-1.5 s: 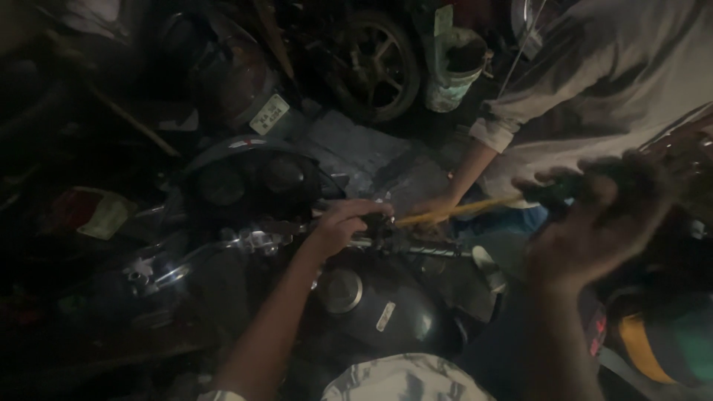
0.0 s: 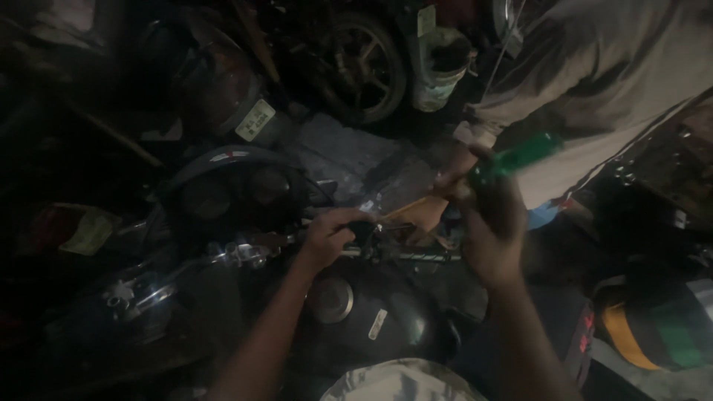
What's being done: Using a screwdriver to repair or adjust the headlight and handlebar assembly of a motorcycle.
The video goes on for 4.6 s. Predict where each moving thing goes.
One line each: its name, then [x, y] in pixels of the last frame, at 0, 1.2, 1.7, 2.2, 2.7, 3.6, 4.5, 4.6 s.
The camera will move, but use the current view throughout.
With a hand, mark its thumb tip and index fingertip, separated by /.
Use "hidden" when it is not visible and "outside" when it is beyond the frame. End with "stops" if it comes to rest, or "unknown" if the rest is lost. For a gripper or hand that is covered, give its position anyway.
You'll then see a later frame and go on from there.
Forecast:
green-handled screwdriver with yellow shaft: [466, 182] [390, 264] [434, 236] [432, 230] [396, 241] [402, 256] [429, 258] [436, 250]
left hand: [348, 236]/[366, 218] [308, 201]/[324, 208] [306, 201]/[315, 197] [313, 199]/[325, 198] [318, 201]/[332, 205] [400, 249]/[409, 224] [367, 234]/[365, 197] [362, 234]/[361, 194]
right hand: [467, 192]/[490, 146] [384, 267]/[381, 254] [523, 237]/[523, 215] [524, 241]/[534, 224] [467, 273]/[461, 262] [419, 304]/[417, 281] [431, 285]/[436, 264] [432, 280]/[440, 257]

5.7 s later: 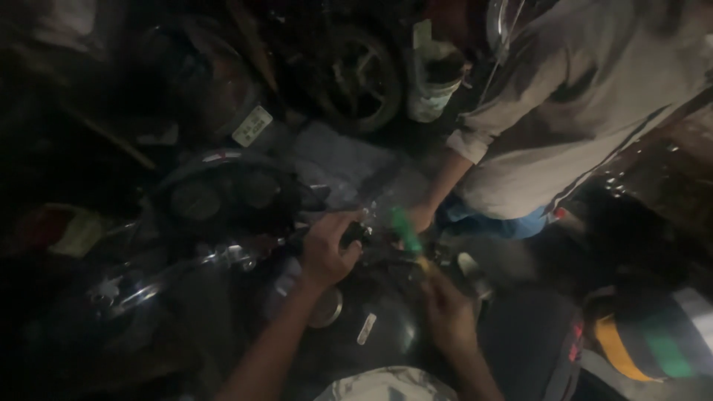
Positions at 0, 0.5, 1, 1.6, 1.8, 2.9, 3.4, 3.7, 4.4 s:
green-handled screwdriver with yellow shaft: [419, 254] [496, 289] [481, 243] [461, 242] [456, 237] [455, 235] [450, 233] [444, 231] [443, 232]
left hand: [356, 238]/[357, 209] [349, 243]/[362, 221] [345, 242]/[361, 236] stops
right hand: [424, 286]/[423, 264] [462, 289]/[466, 278] [455, 243]/[458, 234] [434, 248]/[434, 235] [426, 245]/[427, 229] [416, 239]/[417, 224] [409, 239]/[412, 223] [412, 240]/[417, 220] [411, 235]/[426, 229]

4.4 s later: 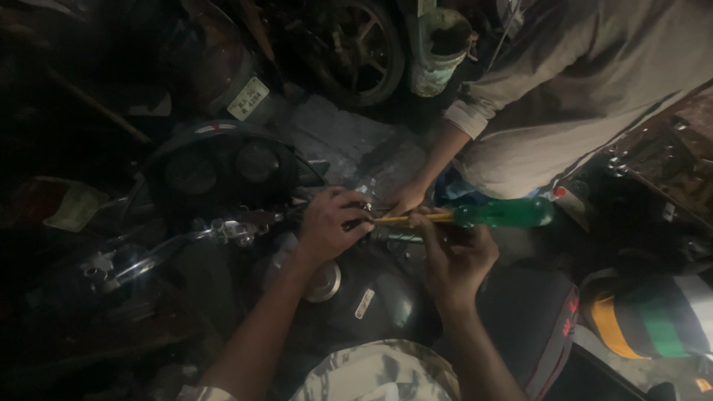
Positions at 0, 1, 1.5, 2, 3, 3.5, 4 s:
green-handled screwdriver with yellow shaft: [455, 216] [448, 216] [448, 219] [448, 222] [447, 215] [439, 215] [442, 208]
left hand: [370, 227]/[365, 219] [368, 227]/[364, 219] [368, 227]/[364, 219] [369, 227]/[365, 218] [369, 230]/[372, 209] [386, 234]/[394, 221] [393, 233]/[401, 216]
right hand: [421, 219]/[437, 213] [430, 221]/[429, 206] [423, 223]/[432, 216] [425, 227]/[431, 210] [431, 235]/[430, 210] [414, 226]/[426, 217] [555, 260]/[560, 239]

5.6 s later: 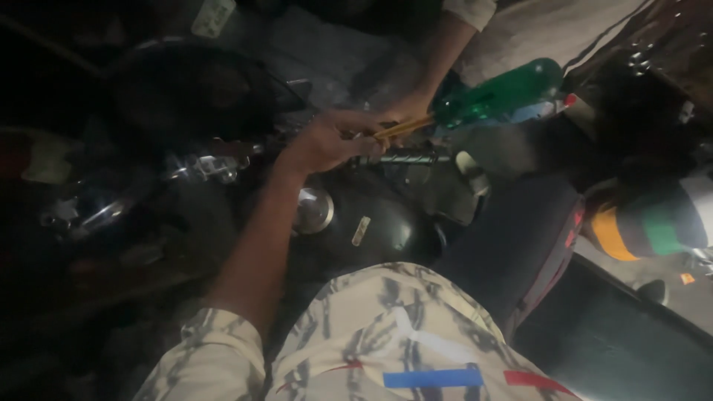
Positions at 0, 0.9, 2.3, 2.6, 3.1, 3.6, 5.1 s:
green-handled screwdriver with yellow shaft: [440, 115] [443, 122] [452, 138] [444, 139] [445, 123] [446, 132] [442, 137]
left hand: [382, 152]/[388, 140] [378, 153]/[386, 141] [355, 132]/[352, 130] [350, 130]/[350, 130] [355, 127]/[351, 126] [353, 138]/[354, 129] [356, 131]/[350, 136]
right hand: [705, 194]/outside [480, 141]/[537, 64] [583, 89]/[522, 129] [541, 103]/[527, 139] [573, 79]/[502, 106] [595, 53]/[518, 107] [547, 75]/[516, 145]

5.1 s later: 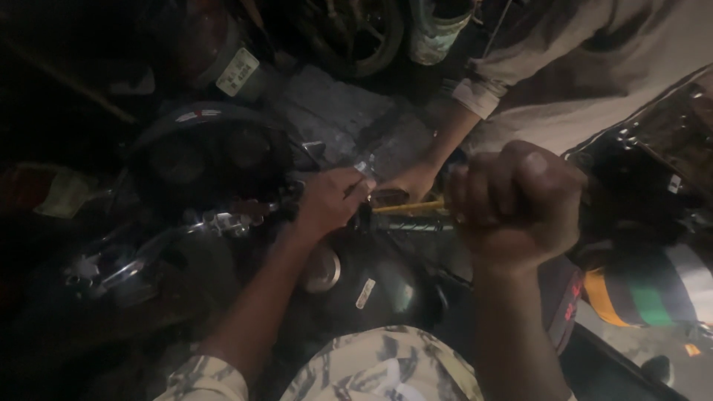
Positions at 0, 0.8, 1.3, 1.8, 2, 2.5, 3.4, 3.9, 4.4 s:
green-handled screwdriver with yellow shaft: [455, 203] [464, 205] [528, 260] [494, 221] [492, 221] [491, 225] [492, 220] [487, 221] [488, 225]
black motorcycle throttle grip: [410, 223] [410, 223] [410, 223] [421, 209] [420, 211] [422, 217] [427, 211] stops
left hand: [372, 182]/[366, 185] [371, 184]/[366, 184] [407, 227]/[415, 202] [422, 227]/[412, 230] [421, 221]/[418, 216] [425, 225]/[423, 218] [432, 220]/[429, 219] [429, 229]/[424, 222] [435, 225]/[431, 220]
right hand: [543, 162]/[519, 213] [570, 169]/[520, 199] [549, 245]/[534, 254] [502, 201]/[492, 212] [503, 205]/[493, 217] [499, 207]/[490, 216] [497, 206]/[489, 214] stops

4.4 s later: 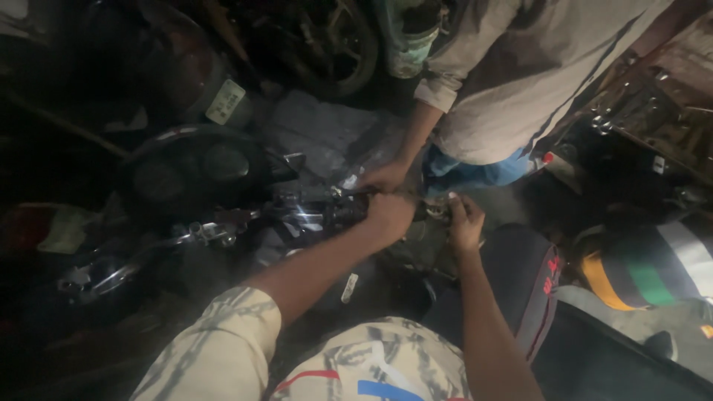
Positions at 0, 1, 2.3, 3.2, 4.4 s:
green-handled screwdriver with yellow shaft: [451, 212] [464, 225] [430, 240] [357, 189] [356, 189]
black motorcycle throttle grip: [394, 208] [386, 206] [379, 212] stops
left hand: [403, 218]/[400, 214] [385, 229]/[401, 194] [346, 229]/[318, 181] [346, 233]/[319, 184] [348, 234]/[323, 184]
right hand: [453, 194]/[448, 202] [482, 195]/[473, 208] [543, 232]/[494, 264] [411, 142]/[404, 185] [417, 168]/[426, 210]

